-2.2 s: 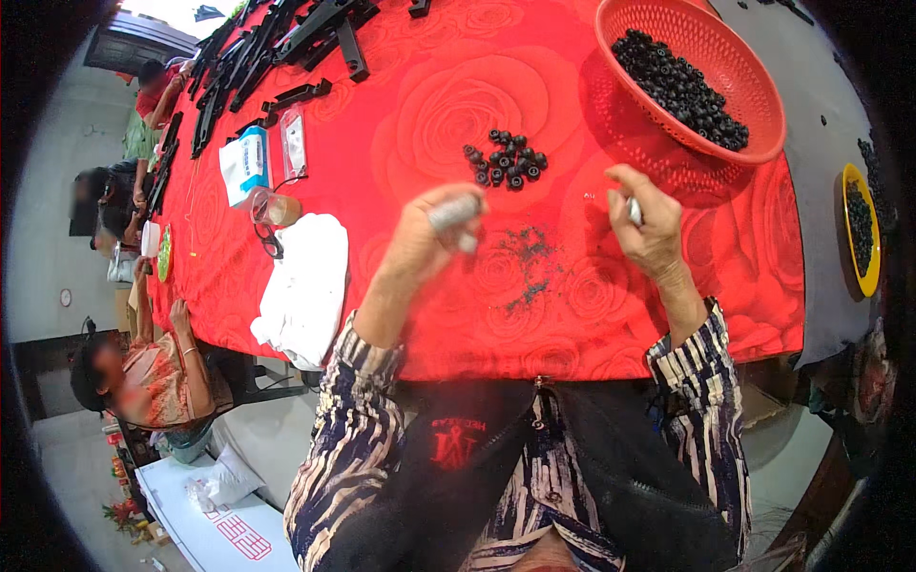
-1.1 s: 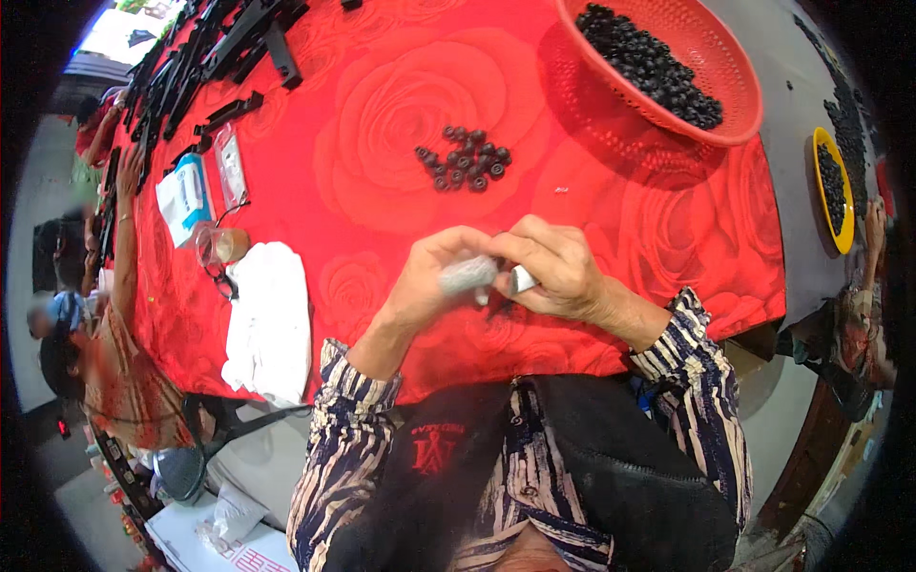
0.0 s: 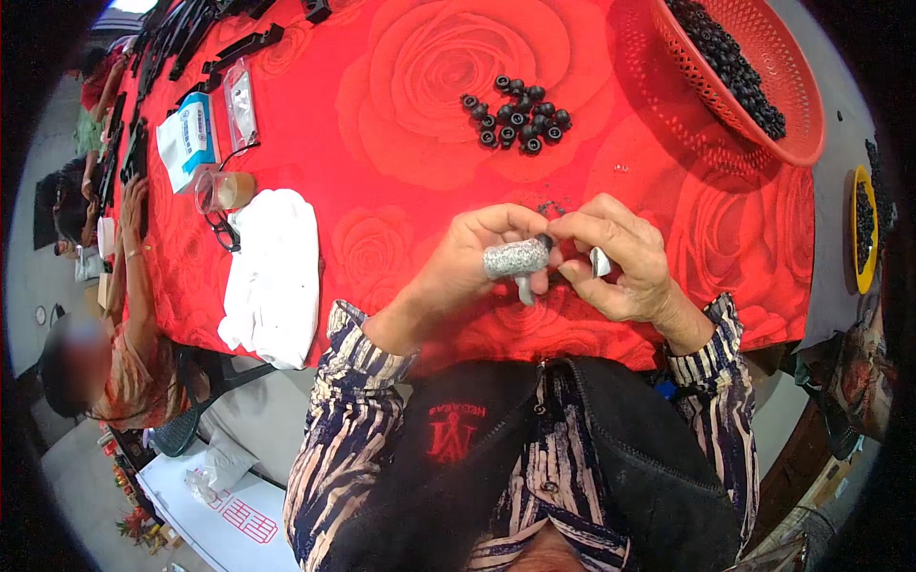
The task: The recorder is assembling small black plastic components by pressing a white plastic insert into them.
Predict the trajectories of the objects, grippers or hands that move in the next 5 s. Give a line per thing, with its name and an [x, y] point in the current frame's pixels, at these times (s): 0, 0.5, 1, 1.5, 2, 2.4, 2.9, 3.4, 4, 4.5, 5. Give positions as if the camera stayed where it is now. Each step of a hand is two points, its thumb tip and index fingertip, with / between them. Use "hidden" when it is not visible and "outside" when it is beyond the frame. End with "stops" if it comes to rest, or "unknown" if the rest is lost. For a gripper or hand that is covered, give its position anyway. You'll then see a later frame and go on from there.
small metal blade with white wrap: [600, 262] [590, 269] [593, 291] [598, 284] [596, 285] [596, 301] [592, 305] [594, 317] [580, 230] [570, 237] [570, 237]
small round black plastic knob: [544, 243] [541, 254] [550, 267] [552, 247] [551, 236] [554, 242] [550, 240] [546, 238] [549, 250] stops
left hand: [535, 247]/[551, 237] [543, 260]/[546, 252] [540, 259]/[550, 262] [544, 247]/[553, 244] [543, 247]/[554, 233] [543, 246]/[559, 239] [549, 263]/[565, 266] [537, 250]/[549, 229] [547, 274]/[555, 241] [545, 270]/[554, 237] [545, 262]/[554, 238]
right hand: [566, 264]/[555, 224] [559, 269]/[543, 239] [556, 278]/[550, 252] [563, 262]/[557, 239] [561, 266]/[560, 231] [558, 276]/[565, 239] [549, 285]/[559, 245] [563, 276]/[566, 250] [587, 246]/[577, 218] [576, 254]/[568, 222] [574, 255]/[567, 226]

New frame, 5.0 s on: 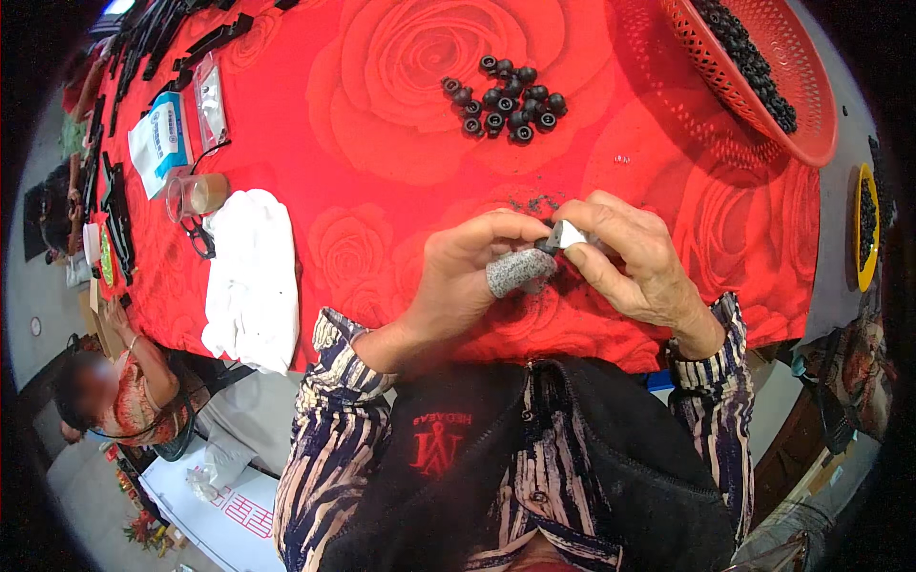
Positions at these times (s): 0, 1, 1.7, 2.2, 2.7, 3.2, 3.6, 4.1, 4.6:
small metal blade with white wrap: [567, 235] [567, 238] [568, 287] [577, 229] [561, 232] [562, 242] [566, 214] [560, 209] [586, 230]
small round black plastic knob: [545, 246] [540, 240] [541, 241] [542, 242] [547, 244] [536, 239] [499, 222] [454, 203] [413, 187]
small round black plastic knob: [522, 133] [522, 133] [522, 133] [522, 133] [522, 133] [522, 133] [522, 133] [522, 133] [559, 215]
left hand: [538, 263]/[548, 235] [538, 254]/[542, 228] [534, 250]/[551, 244] [529, 249]/[540, 230] [533, 257]/[542, 236] [530, 251]/[531, 226] [432, 204]/[420, 191] [518, 146]/[518, 128] [536, 214]/[554, 197]
right hand: [571, 254]/[563, 223] [573, 258]/[564, 229] [560, 281]/[554, 237] [569, 253]/[566, 206] [570, 249]/[559, 208] [567, 258]/[557, 227] [570, 230]/[567, 197] [570, 224]/[564, 192] [572, 236]/[579, 196]

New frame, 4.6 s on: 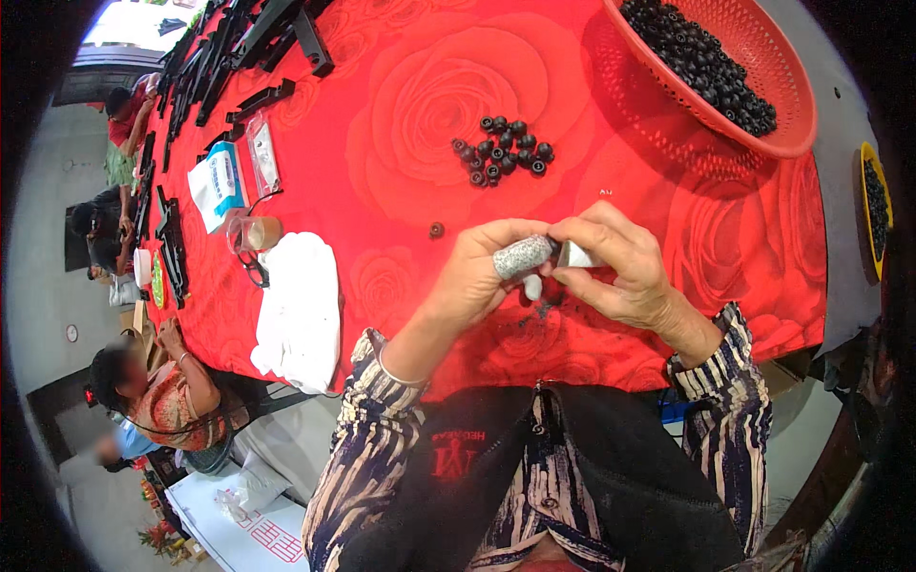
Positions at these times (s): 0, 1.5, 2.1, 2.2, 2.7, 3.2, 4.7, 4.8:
small metal blade with white wrap: [574, 256] [566, 249] [565, 252] [565, 252] [573, 237] [564, 248] [575, 289] [581, 292]
small round black plastic knob: [552, 246] [546, 264] [546, 261] [546, 262] [541, 255] [545, 259] hidden hidden
left hand: [533, 246]/[550, 232] [545, 283]/[552, 254] [547, 276]/[550, 252] [547, 277]/[550, 253] [543, 275]/[542, 246] [545, 276]/[546, 250] [543, 270]/[558, 269] [546, 275]/[558, 274]
right hand: [565, 262]/[563, 227] [576, 261]/[561, 231] [573, 264]/[560, 237] [573, 264]/[561, 237] [578, 251]/[568, 221] [571, 262]/[561, 235] [558, 297]/[555, 262] [557, 297]/[558, 269]

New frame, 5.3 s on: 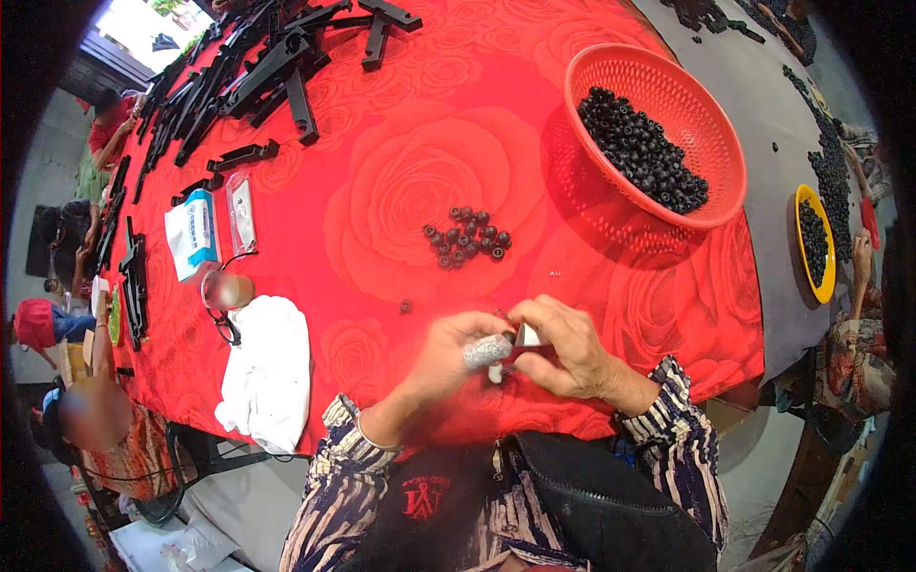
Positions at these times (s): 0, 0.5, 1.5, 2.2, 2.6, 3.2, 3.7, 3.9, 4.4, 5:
small metal blade with white wrap: [527, 336] [514, 326] [518, 320] [517, 323] [527, 313] [524, 319] [534, 334] [533, 340] [541, 355] [542, 356]
left hand: [501, 339]/[508, 330] [501, 341]/[503, 323] [505, 343]/[502, 317] [502, 339]/[501, 315] [500, 337]/[506, 317] [504, 338]/[512, 319] [497, 329]/[519, 327] [500, 338]/[522, 339] [506, 349]/[518, 370] [503, 339]/[517, 361]
right hand: [517, 354]/[517, 325] [519, 336]/[512, 314] [523, 327]/[512, 309] [524, 331]/[513, 311] [533, 321]/[524, 301] [530, 328]/[519, 308] [523, 347]/[518, 316] [524, 351]/[516, 326] [519, 373]/[523, 352] [517, 371]/[521, 344]

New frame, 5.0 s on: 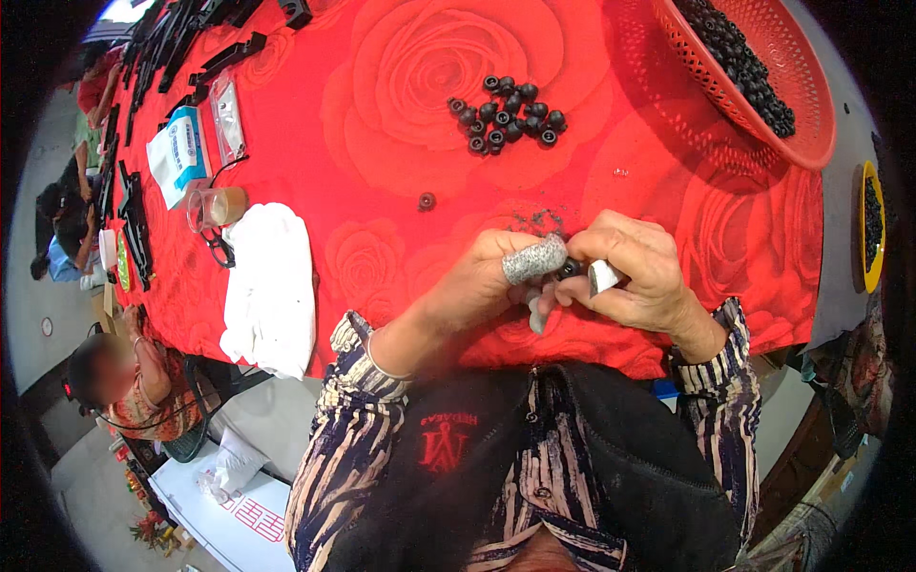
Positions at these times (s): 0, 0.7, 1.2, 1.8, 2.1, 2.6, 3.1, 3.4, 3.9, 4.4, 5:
small metal blade with white wrap: [601, 276] [603, 310] [614, 284] [579, 214] [574, 213] [572, 212] [595, 235] [602, 269] [608, 294] [606, 250] [581, 229]
small round black plastic knob: [568, 267] [561, 250] [556, 236] hidden hidden hidden [410, 184] stops
small round black plastic knob: [477, 144] [477, 144] [477, 144] [477, 144] [477, 144] [480, 131] [568, 223] [573, 263] [565, 251] [556, 239] [562, 241]
left hand: [554, 249]/[569, 277] [554, 256]/[577, 273] [543, 244]/[564, 233] [461, 192]/[451, 181] [415, 195]/[405, 185] [478, 139]/[474, 122] [539, 210]/[555, 206] [552, 245]/[567, 250] [556, 249]/[570, 242] [538, 240]/[558, 227] [542, 245]/[562, 232]
right hand: [567, 290]/[576, 258] [566, 284]/[576, 254] [579, 287]/[589, 244] [580, 226]/[585, 203] [576, 224]/[581, 203] [573, 227]/[579, 202] [564, 243]/[577, 208] [565, 274]/[565, 245] [567, 269]/[574, 242] [588, 266]/[588, 237] [586, 241]/[580, 213]

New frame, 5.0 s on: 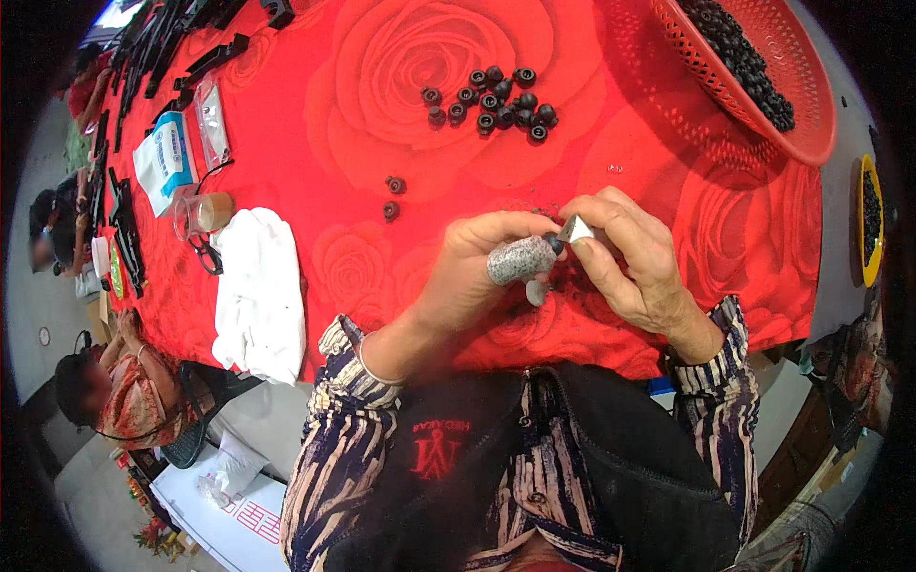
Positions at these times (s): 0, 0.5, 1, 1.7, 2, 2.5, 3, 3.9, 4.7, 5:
small metal blade with white wrap: [574, 229] [574, 229] [570, 228] [569, 225] [575, 220] [572, 220] [572, 221] [568, 251] [567, 270] [569, 281]
small round black plastic knob: [554, 243] [554, 239] [555, 237] [551, 233] [547, 223] [554, 230] [554, 227] hidden hidden hidden
left hand: [533, 247]/[554, 232] [540, 251]/[554, 229] [538, 248]/[549, 224] [537, 248]/[548, 225] [535, 238]/[543, 212] [527, 243]/[545, 218] [529, 240]/[546, 215] [550, 256]/[558, 230] [540, 253]/[553, 239] [542, 254]/[554, 252]
right hand: [579, 241]/[573, 213] [578, 243]/[571, 215] [575, 240]/[569, 213] [576, 240]/[566, 220] [575, 237]/[568, 217] [574, 236]/[568, 214] [575, 238]/[568, 218] [550, 264]/[559, 230] [556, 273]/[556, 231] [561, 284]/[552, 244]

